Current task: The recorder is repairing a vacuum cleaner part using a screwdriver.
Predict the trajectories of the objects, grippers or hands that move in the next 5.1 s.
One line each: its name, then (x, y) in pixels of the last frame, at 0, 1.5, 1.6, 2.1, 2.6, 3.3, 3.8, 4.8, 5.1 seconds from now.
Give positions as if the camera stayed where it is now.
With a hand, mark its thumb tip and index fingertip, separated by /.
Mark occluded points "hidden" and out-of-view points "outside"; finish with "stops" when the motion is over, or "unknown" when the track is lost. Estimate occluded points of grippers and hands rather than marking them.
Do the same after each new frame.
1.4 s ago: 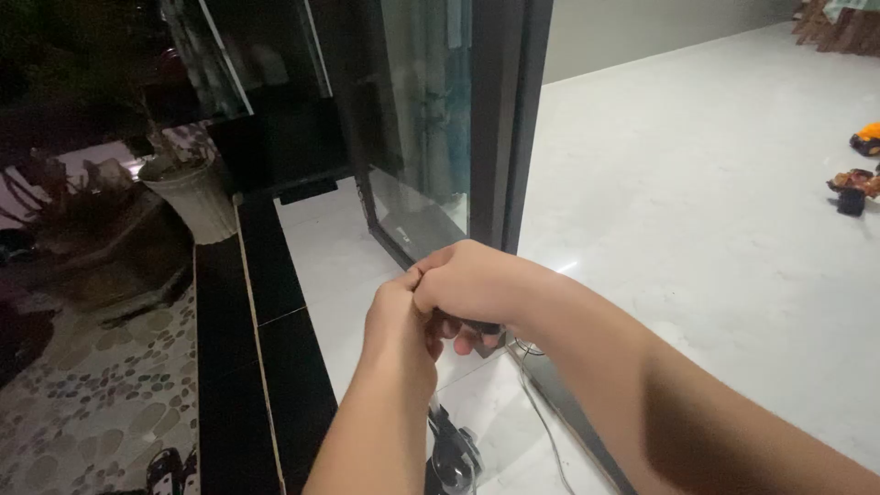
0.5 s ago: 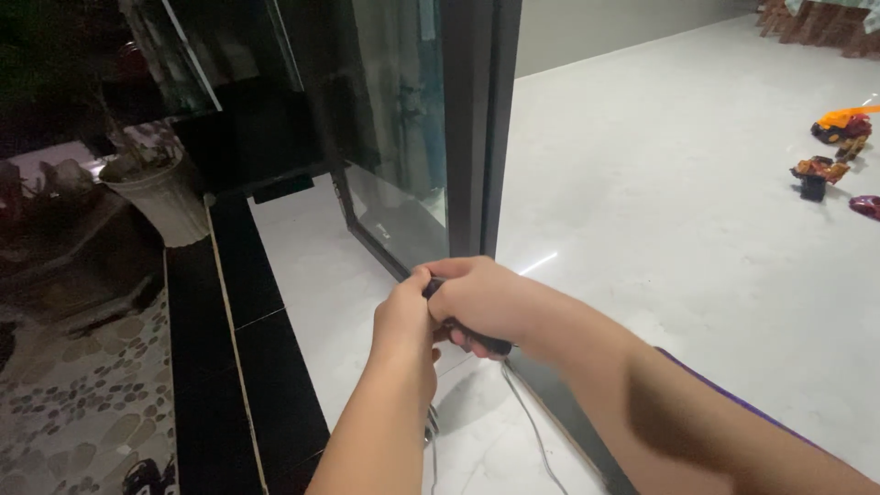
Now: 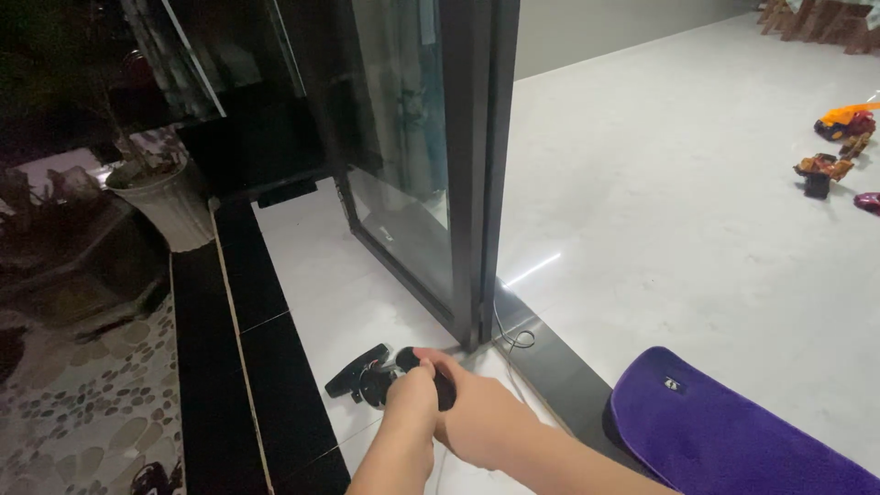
black corded stick vacuum cleaner: (399, 378) (423, 390) (421, 392) (405, 404) (397, 406) (386, 431) (421, 398) (411, 402) (410, 402)
left hand: (424, 363)/(434, 379) (404, 257)/(437, 302) (392, 258)/(435, 304) (382, 268)/(423, 311) (376, 281)/(392, 320) (378, 331)/(394, 352) (400, 285)/(437, 309) (385, 267)/(417, 295) (385, 270)/(418, 299)
right hand: (424, 421)/(419, 355) (383, 305)/(394, 323) (378, 293)/(389, 320) (369, 302)/(374, 328) (354, 312)/(361, 344) (351, 376)/(374, 402) (388, 309)/(395, 319) (363, 295)/(399, 283) (364, 299)/(398, 285)

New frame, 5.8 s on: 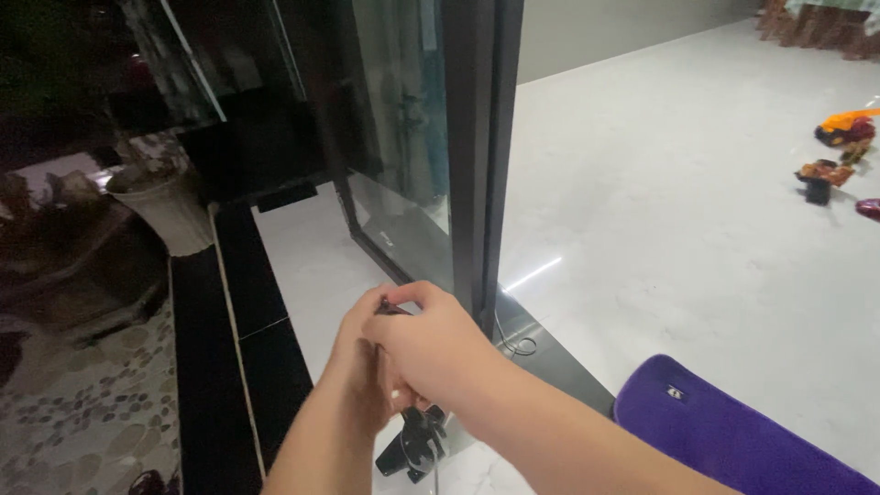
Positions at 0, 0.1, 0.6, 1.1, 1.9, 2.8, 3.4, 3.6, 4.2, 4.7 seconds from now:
black corded stick vacuum cleaner: (414, 419) (410, 423) (399, 362) (338, 274) (293, 272) (313, 272) (333, 300) (336, 318) (321, 295) (286, 297)
left hand: (385, 282)/(420, 320) (382, 286)/(424, 324) (391, 264)/(433, 301) (342, 216)/(385, 237) (298, 242)/(329, 265) (292, 215)/(332, 250) (324, 245)/(358, 274) (339, 271)/(368, 297) (310, 249)/(334, 267) (308, 204)/(323, 215)
right hand: (364, 321)/(387, 309) (369, 334)/(394, 309) (372, 306)/(404, 279) (328, 243)/(363, 238) (261, 248)/(295, 232) (278, 232)/(309, 229) (302, 254)/(333, 251) (311, 287)/(343, 274) (296, 266)/(317, 255) (285, 209)/(296, 215)

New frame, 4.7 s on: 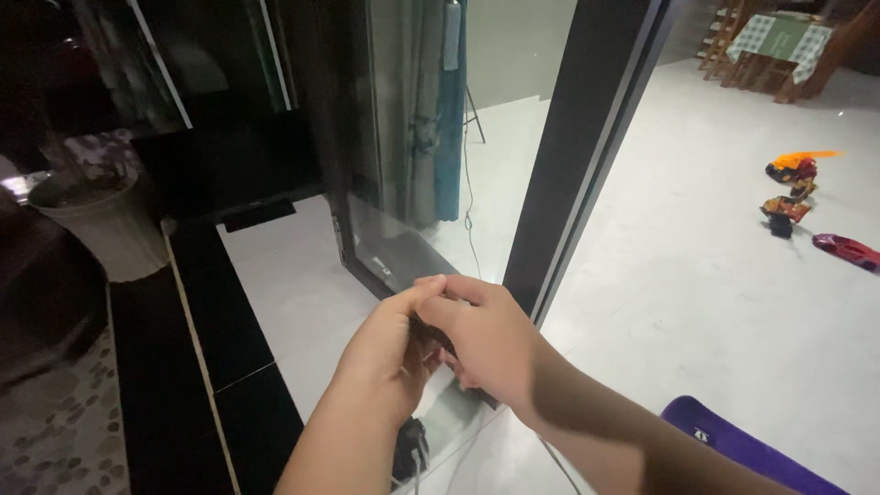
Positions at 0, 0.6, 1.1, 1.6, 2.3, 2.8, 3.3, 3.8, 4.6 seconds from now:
black corded stick vacuum cleaner: (419, 412) (401, 382) outside outside outside outside outside outside outside
left hand: (433, 281)/(444, 291) (439, 391)/(444, 398) (550, 478)/(561, 493) outside outside outside outside outside outside
right hand: (427, 297)/(414, 294) (434, 426)/(424, 394) outside outside outside outside outside outside outside

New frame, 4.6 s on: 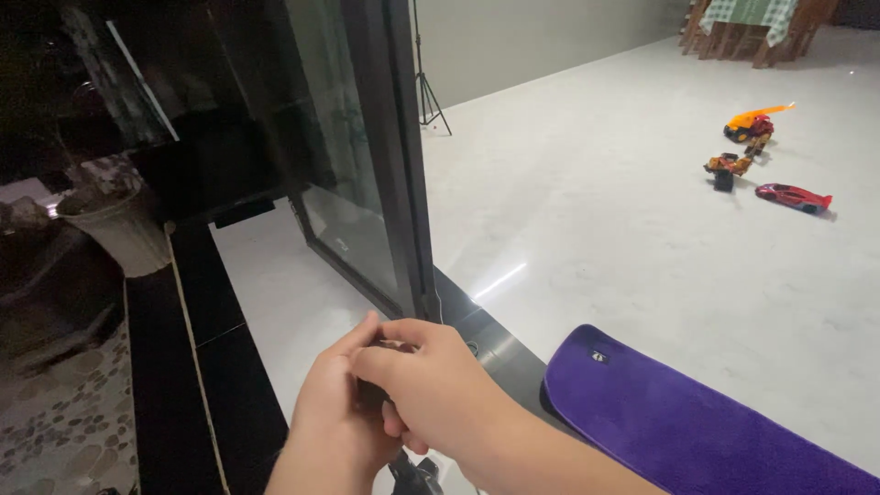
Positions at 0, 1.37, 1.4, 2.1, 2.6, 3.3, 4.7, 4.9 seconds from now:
black corded stick vacuum cleaner: (392, 426) (342, 400) (342, 402) (353, 380) (337, 429) (361, 432) (322, 482) (335, 456)
left hand: (363, 319)/(396, 346) (364, 395)/(376, 406) (364, 392)/(376, 406) (339, 361)/(375, 368) (342, 425)/(376, 421) (332, 389)/(390, 408) (323, 432)/(349, 445) (321, 400)/(370, 419)
right hand: (359, 355)/(354, 373) (358, 445)/(365, 384) (355, 443)/(365, 382) (324, 373)/(362, 326) outside/(359, 417) (345, 413)/(377, 372) (311, 422)/(335, 396) (315, 392)/(341, 372)

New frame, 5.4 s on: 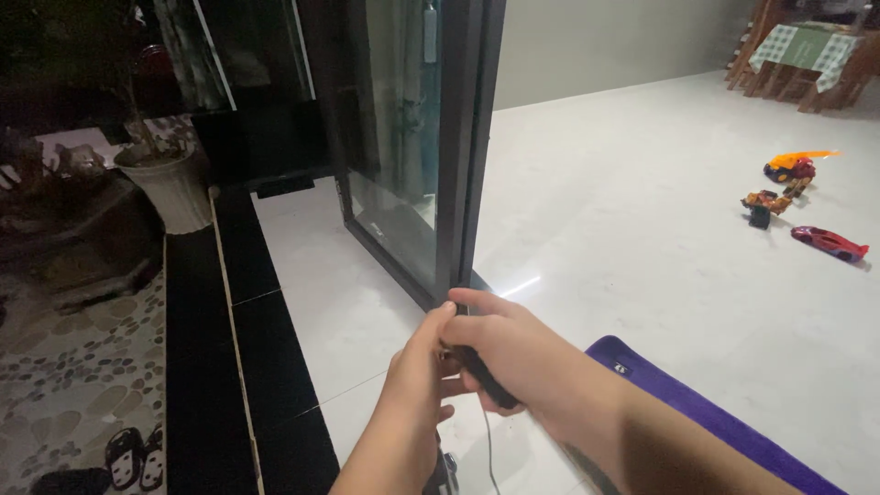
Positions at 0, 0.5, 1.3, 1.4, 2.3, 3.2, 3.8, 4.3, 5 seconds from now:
black corded stick vacuum cleaner: (454, 385) (445, 388) (442, 389) (443, 390) (446, 392) (416, 375) (424, 372) (436, 360) (438, 396)
left hand: (441, 307)/(469, 348) (444, 344)/(464, 369) (433, 339)/(439, 364) (432, 336)/(440, 362) (444, 347)/(462, 380) (405, 315)/(426, 355) (413, 312)/(433, 352) (410, 299)/(445, 342) (409, 313)/(461, 367)
right hand: (444, 315)/(456, 308) (440, 372)/(453, 358) (430, 351)/(435, 379) (431, 353)/(429, 367) (445, 369)/(441, 385) (402, 339)/(399, 355) (412, 339)/(410, 357) (406, 299)/(415, 348) (421, 332)/(418, 361)

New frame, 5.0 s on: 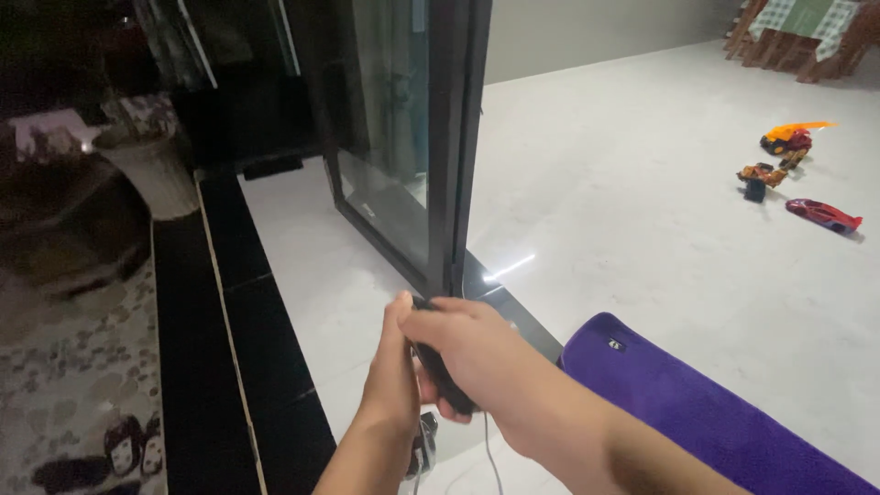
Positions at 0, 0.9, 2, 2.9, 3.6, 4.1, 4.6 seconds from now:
black corded stick vacuum cleaner: (430, 382) (444, 370) (398, 375) (437, 371) (402, 399) (363, 386) (385, 377)
left hand: (399, 297)/(454, 351) (425, 321)/(436, 356) (420, 369)/(435, 393) (427, 317)/(426, 353) (377, 329)/(412, 378) (324, 290)/(362, 320) (348, 243)/(340, 288)
right hand: (411, 317)/(408, 347) (431, 336)/(440, 373) (412, 399)/(433, 359) (436, 339)/(443, 331) (372, 362)/(377, 398) (339, 269)/(337, 300) (326, 243)/(324, 267)

